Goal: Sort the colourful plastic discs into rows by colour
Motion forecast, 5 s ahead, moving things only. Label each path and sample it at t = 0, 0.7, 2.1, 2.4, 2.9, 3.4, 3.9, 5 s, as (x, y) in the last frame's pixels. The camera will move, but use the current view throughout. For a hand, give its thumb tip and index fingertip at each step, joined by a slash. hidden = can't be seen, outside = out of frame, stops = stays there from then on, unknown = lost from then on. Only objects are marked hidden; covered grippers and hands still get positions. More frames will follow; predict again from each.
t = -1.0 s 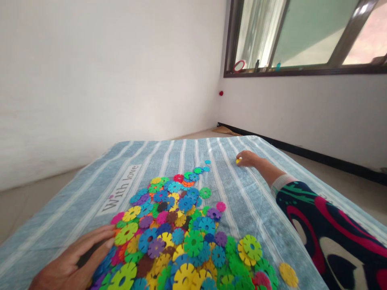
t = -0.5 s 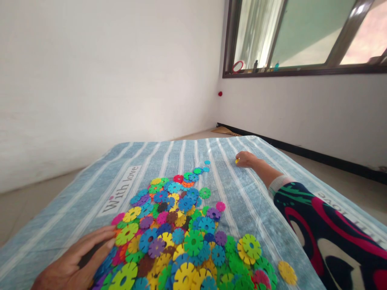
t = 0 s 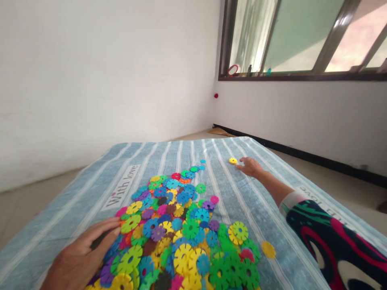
left hand: (114, 228)/(120, 224) (119, 223)/(123, 220) (123, 225)/(126, 219) (122, 227)/(126, 219) stops
right hand: (236, 165)/(239, 161) (272, 232)/(263, 226) (271, 251)/(263, 240) (270, 250)/(263, 240) (270, 250)/(262, 239) stops

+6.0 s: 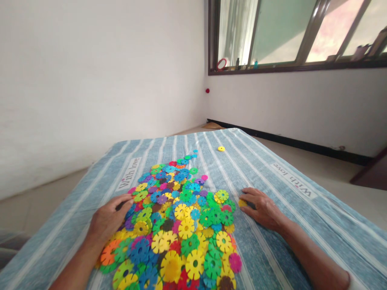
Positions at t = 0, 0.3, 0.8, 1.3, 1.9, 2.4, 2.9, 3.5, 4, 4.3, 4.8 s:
right hand: (243, 207)/(237, 201) (242, 207)/(237, 201) (242, 207)/(237, 201) (242, 207)/(238, 201) (242, 207)/(238, 200) (243, 207)/(238, 201) (243, 207)/(239, 202) (233, 216)/(229, 206) (224, 220)/(216, 225) (227, 219)/(217, 222) (219, 219)/(213, 213)

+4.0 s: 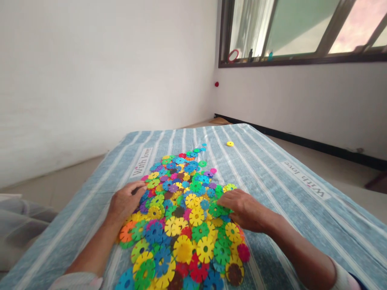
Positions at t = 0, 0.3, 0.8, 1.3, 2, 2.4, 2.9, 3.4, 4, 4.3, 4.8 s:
green plastic disc: (223, 209) (227, 208) (226, 204) (219, 206) (218, 205) (219, 201) (223, 197) (242, 211) (235, 212) (234, 212) (237, 207)
right hand: (232, 210)/(224, 214) (235, 210)/(225, 212) (227, 210)/(221, 203) (222, 212)/(212, 206) (222, 209)/(211, 207) (222, 206)/(211, 201) (226, 204)/(216, 195) (247, 215)/(235, 209) (236, 217)/(230, 208) (236, 216)/(231, 211) (239, 212)/(232, 209)

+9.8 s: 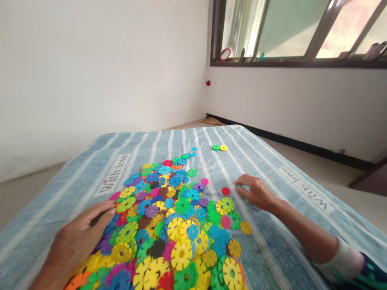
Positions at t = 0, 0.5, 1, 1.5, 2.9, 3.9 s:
right hand: (237, 187)/(234, 185) (236, 206)/(233, 206) (237, 207)/(233, 208) (238, 208)/(234, 208) (239, 209)/(235, 207) (240, 214)/(236, 208)

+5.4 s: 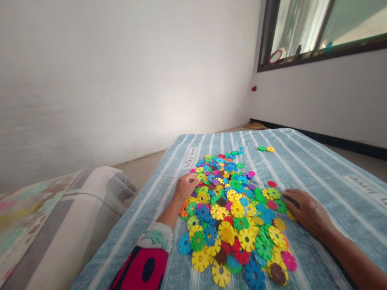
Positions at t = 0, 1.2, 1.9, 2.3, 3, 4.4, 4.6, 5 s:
yellow plastic disc: hidden hidden hidden (244, 198) (244, 198) (238, 198) (236, 195) (236, 194)
left hand: (199, 180)/(198, 184) (204, 186)/(203, 187) (204, 185)/(203, 186) (205, 183)/(202, 185) stops
right hand: (284, 200)/(280, 196) (283, 198)/(279, 196) (236, 209)/(236, 207) (248, 203)/(248, 198) (253, 199)/(251, 200) (244, 198)/(245, 198) (242, 197)/(238, 192) (240, 198)/(237, 192)

